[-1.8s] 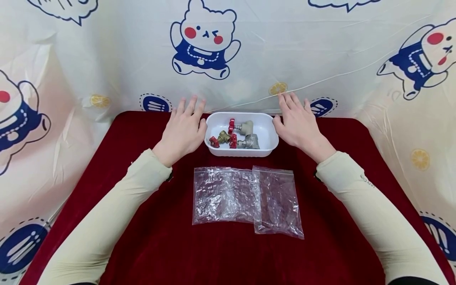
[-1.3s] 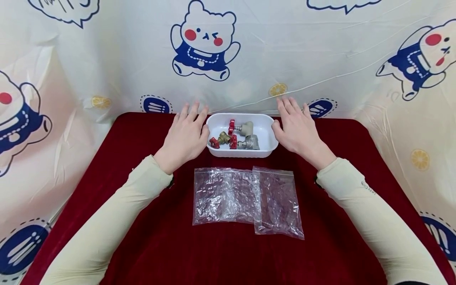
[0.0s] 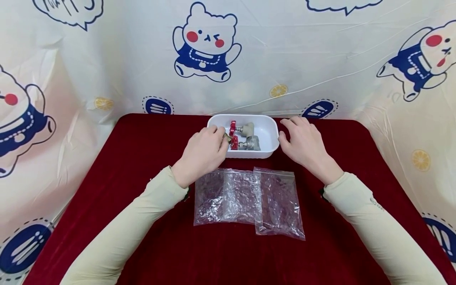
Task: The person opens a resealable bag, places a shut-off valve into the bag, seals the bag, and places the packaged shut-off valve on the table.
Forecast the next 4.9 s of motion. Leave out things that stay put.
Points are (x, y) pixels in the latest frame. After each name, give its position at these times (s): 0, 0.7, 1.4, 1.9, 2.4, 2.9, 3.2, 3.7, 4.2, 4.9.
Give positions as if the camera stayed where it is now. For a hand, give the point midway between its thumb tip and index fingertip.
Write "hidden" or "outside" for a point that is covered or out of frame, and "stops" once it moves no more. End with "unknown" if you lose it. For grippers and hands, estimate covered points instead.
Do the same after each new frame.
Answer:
left hand: (217, 140) (226, 155) (231, 169) (233, 174) (235, 177) (243, 183) (245, 188) (248, 191) (249, 193) (252, 189)
right hand: (276, 127) (277, 147) (269, 164) (270, 171) (269, 173) (270, 173) (268, 175) (271, 175) (271, 171) (278, 169)

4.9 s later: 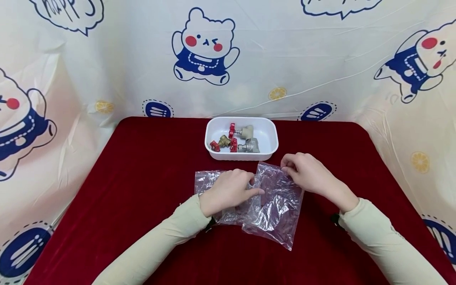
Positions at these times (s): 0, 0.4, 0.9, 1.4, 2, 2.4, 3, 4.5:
clear resealable plastic bag: (275, 206) (277, 203) (276, 199) (274, 194) (271, 187) (265, 187) (258, 184) (260, 185)
left hand: (251, 191) (250, 193) (247, 186) (250, 176) (255, 161) (261, 166) (252, 167) (250, 174)
right hand: (277, 170) (280, 168) (280, 172) (278, 180) (273, 175) (264, 174) (256, 174) (256, 173)

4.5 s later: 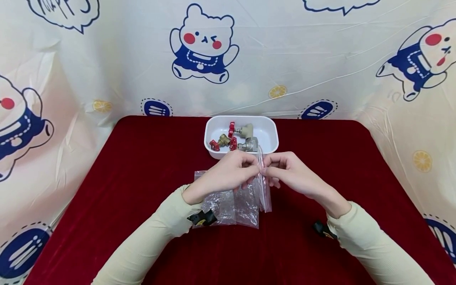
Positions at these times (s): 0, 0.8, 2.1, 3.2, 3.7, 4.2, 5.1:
clear resealable plastic bag: (260, 185) (259, 186) (259, 186) (264, 188) (263, 188) (263, 188) (270, 187)
left hand: (250, 174) (250, 172) (250, 170) (259, 176) (260, 183) (260, 182) (252, 178)
right hand: (256, 173) (259, 174) (259, 172) (265, 173) (270, 167) (264, 181) (272, 180)

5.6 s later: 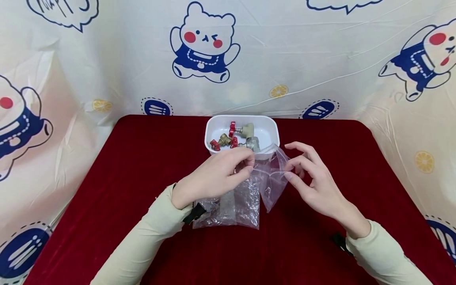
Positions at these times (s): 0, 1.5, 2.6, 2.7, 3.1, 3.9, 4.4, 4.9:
clear resealable plastic bag: (271, 178) (266, 178) (274, 172) (271, 174) (267, 174) (257, 171) stops
left hand: (242, 170) (264, 177) (263, 175) (266, 171) (267, 169) (256, 167) (254, 168) (253, 170)
right hand: (279, 174) (274, 179) (276, 168) (269, 171) (257, 176) (260, 118) (249, 127) (248, 144)

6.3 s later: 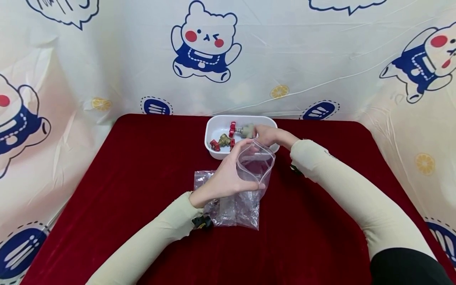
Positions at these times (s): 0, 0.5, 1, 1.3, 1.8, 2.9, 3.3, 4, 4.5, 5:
silver shut-off valve with red handwheel: (246, 143) (244, 144) (244, 144) (244, 141) (248, 137) (261, 131) (268, 129) (277, 121) (283, 118) (286, 118)
right hand: (247, 143) (248, 144) (248, 145) (245, 144) (245, 139) (258, 128) (263, 125) (274, 113) (278, 109) (278, 109)

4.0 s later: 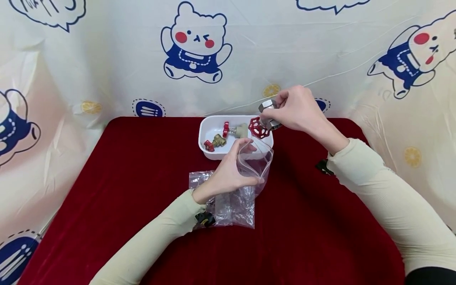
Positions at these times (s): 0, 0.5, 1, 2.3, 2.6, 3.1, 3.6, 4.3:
silver shut-off valve with red handwheel: (266, 119) (270, 115) (271, 115) (261, 141) (262, 143) (260, 144) (259, 147) (257, 150)
right hand: (265, 112) (269, 108) (268, 108) (260, 132) (259, 134) (258, 137) (255, 141) (254, 145)

